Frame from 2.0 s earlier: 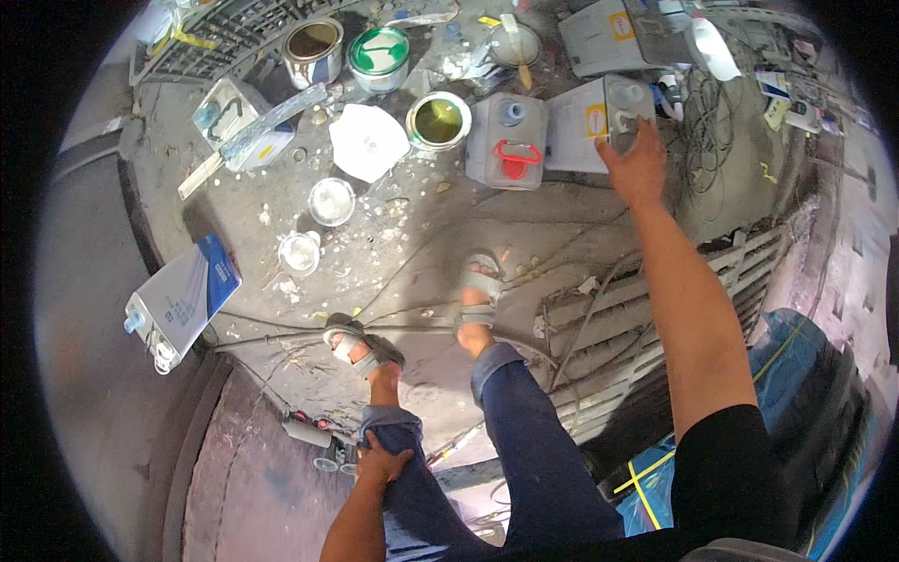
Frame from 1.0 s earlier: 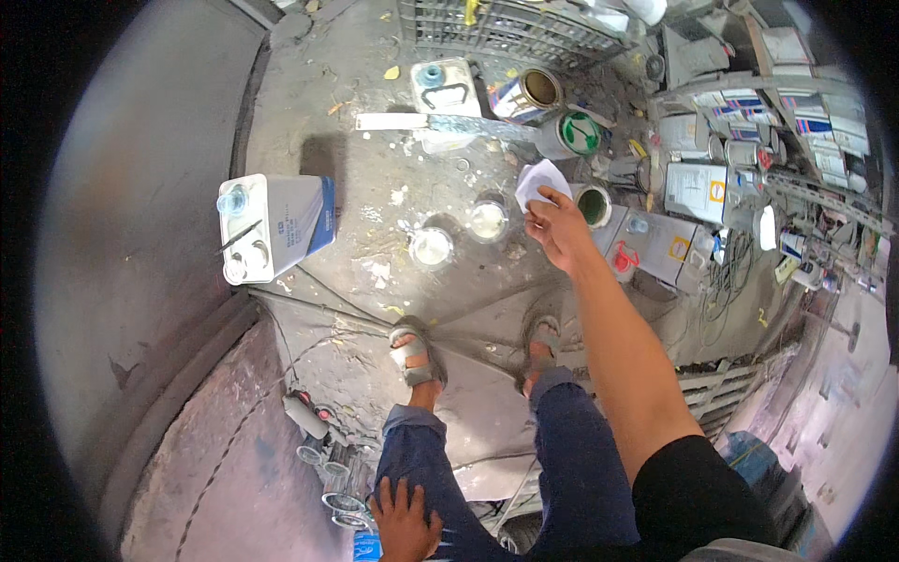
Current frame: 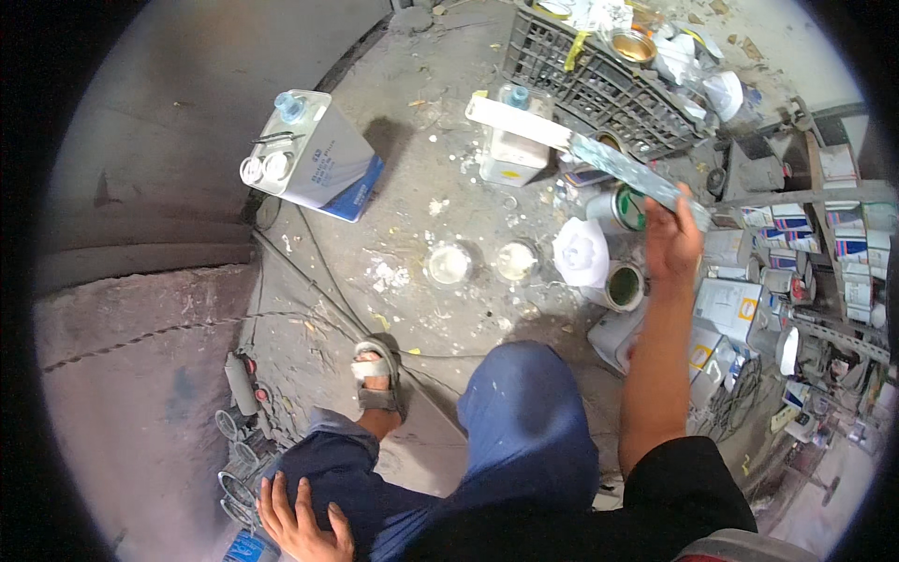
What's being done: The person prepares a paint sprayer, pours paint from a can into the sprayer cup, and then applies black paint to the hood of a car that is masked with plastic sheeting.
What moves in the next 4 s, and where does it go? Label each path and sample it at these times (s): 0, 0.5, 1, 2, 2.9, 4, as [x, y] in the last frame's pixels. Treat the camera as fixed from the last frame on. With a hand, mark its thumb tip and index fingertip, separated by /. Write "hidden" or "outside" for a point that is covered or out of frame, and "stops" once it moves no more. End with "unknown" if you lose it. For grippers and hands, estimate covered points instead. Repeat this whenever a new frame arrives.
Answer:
flat paint stirring stick: [590, 150] [599, 271] [563, 275] [565, 268] [556, 272] [555, 271]
right hand: [682, 200]/[671, 184] [627, 281]/[642, 243] [582, 280]/[592, 247] [584, 274]/[590, 238] [565, 277]/[570, 243] [574, 271]/[583, 242]

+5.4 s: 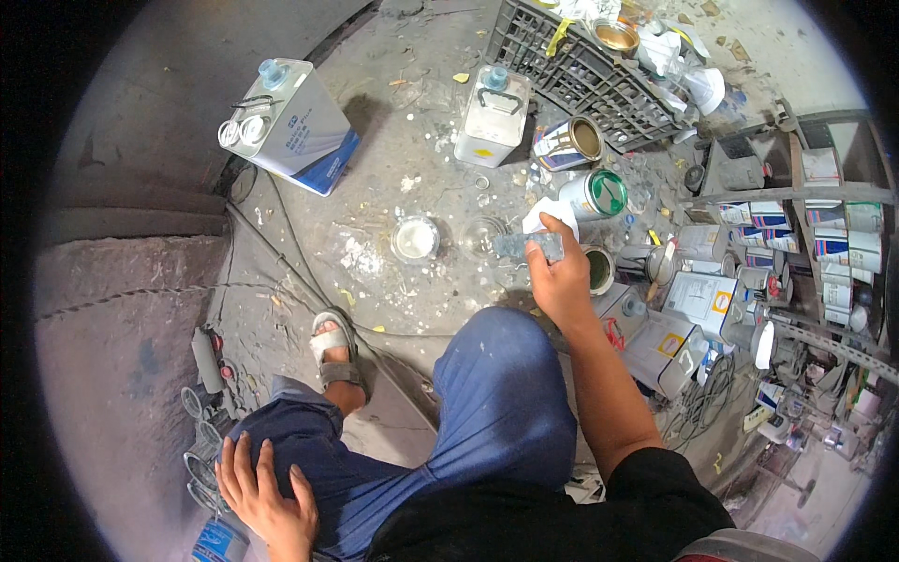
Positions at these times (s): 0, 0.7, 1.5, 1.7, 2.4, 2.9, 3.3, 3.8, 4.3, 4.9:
flat paint stirring stick: [518, 246] [518, 243] [567, 231] [563, 233] [564, 235] [478, 234] [421, 242] [415, 237] [429, 236] [428, 242]
right hand: [533, 248]/[543, 219] [534, 244]/[543, 217] [608, 232]/[625, 204] [606, 231]/[619, 202] [606, 231]/[621, 202] [507, 236]/[513, 191] [429, 246]/[424, 209] [427, 238]/[420, 203] [443, 233]/[444, 198] [440, 240]/[440, 207]

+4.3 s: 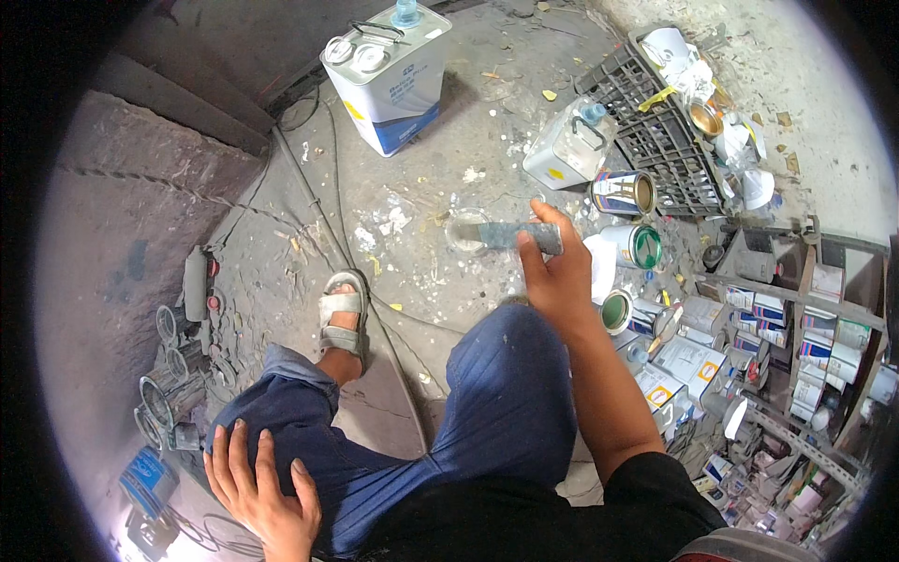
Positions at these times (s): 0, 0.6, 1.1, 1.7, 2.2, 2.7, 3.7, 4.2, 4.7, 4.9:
flat paint stirring stick: [508, 236] [501, 241] [505, 241] [518, 238] [519, 244] [508, 245] [529, 240] [512, 246] [511, 245] [521, 242]

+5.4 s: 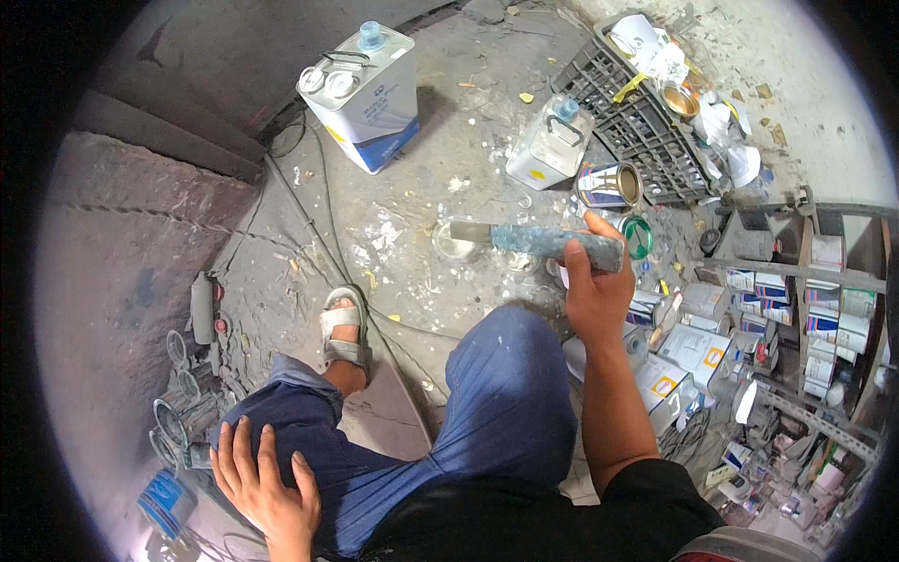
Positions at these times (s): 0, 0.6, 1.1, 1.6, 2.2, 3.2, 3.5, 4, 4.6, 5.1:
flat paint stirring stick: [537, 242] [545, 243] [551, 244] [571, 235] [546, 139] [559, 151] stops
right hand: [571, 243]/[585, 219] [582, 250]/[596, 224] [587, 252]/[601, 226] [625, 241]/[631, 220] [603, 181]/[597, 176] [492, 469]/[495, 439] outside/[484, 537] outside outside [161, 509]/[162, 491]

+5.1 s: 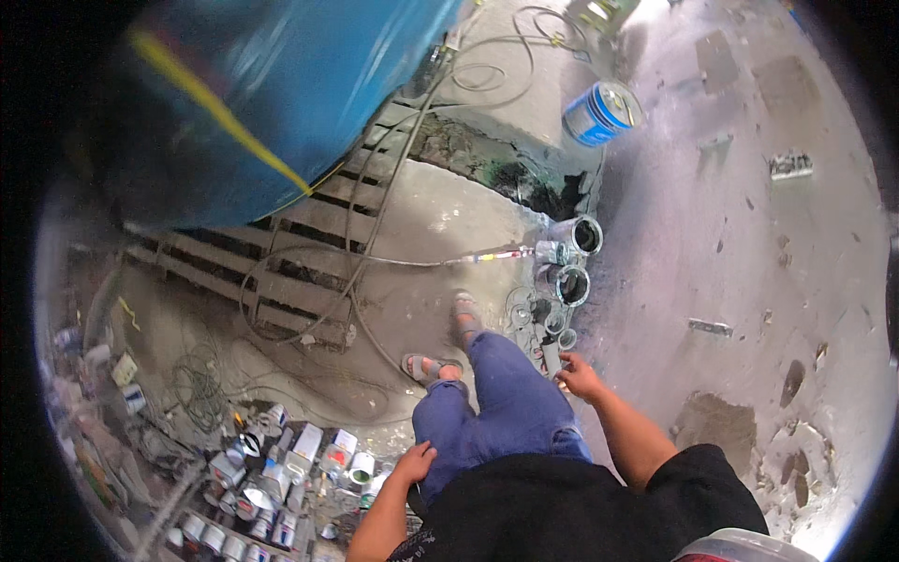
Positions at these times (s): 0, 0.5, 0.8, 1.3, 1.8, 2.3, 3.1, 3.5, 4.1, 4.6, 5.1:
paint spray gun with cup: [541, 251] [541, 251] [529, 258] [533, 261] [535, 260] [570, 250] [377, 235] [120, 204] hidden hidden hidden
gray air hose: [400, 261] [400, 261] [400, 261] [400, 261] [397, 280] [395, 330] [388, 459] [370, 412] [343, 353] [349, 336] [177, 365]
left hand: [436, 450]/[427, 441] [451, 443]/[422, 428] [456, 447]/[425, 435] [458, 450]/[431, 439] [454, 457]/[432, 435] [458, 450]/[439, 438] [401, 434]/[390, 422] [354, 435]/[346, 426] [312, 393]/[308, 390] [268, 381]/[269, 370] [164, 384]/[162, 376]
right hand: [556, 373]/[559, 357] [505, 292]/[512, 293] [502, 256]/[503, 261] [508, 258]/[506, 261] [504, 262]/[506, 263] [521, 262]/[520, 262] [363, 363]/[363, 369] [194, 373]/[162, 342] unknown

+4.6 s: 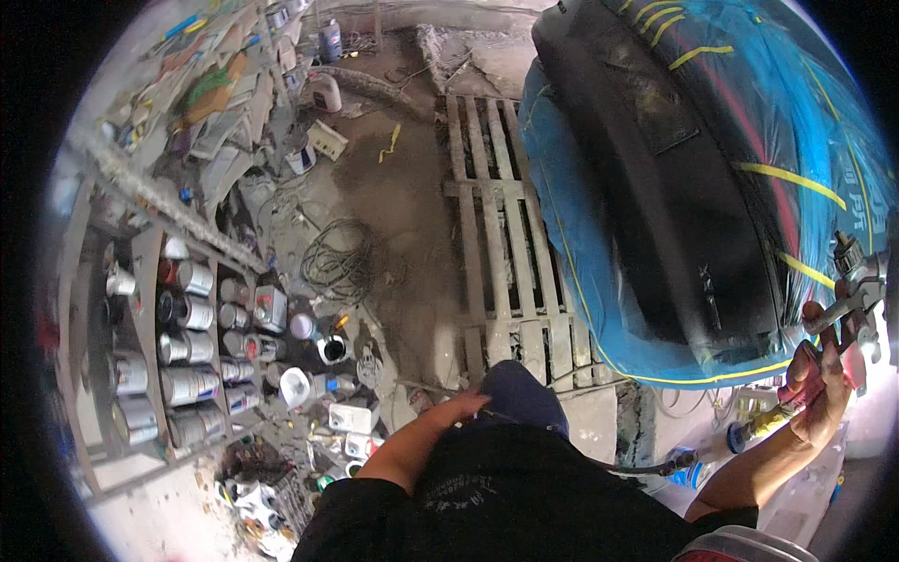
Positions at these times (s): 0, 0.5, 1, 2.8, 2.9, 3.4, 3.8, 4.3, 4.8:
paint spray gun with cup: [860, 302] [683, 75] [607, 25] outside outside outside outside outside outside
gray air hose: [590, 462] [446, 294] [407, 210] [402, 42] [403, 41] [411, 29] [442, 43] [482, 44] outside
left hand: [486, 400]/[482, 389] [426, 270]/[430, 264] [393, 160]/[396, 156] outside outside outside outside [497, 11]/[500, 16] outside
right hand: [830, 343]/[834, 297] [651, 101]/[654, 109] [565, 35]/[565, 40] outside outside outside outside outside outside

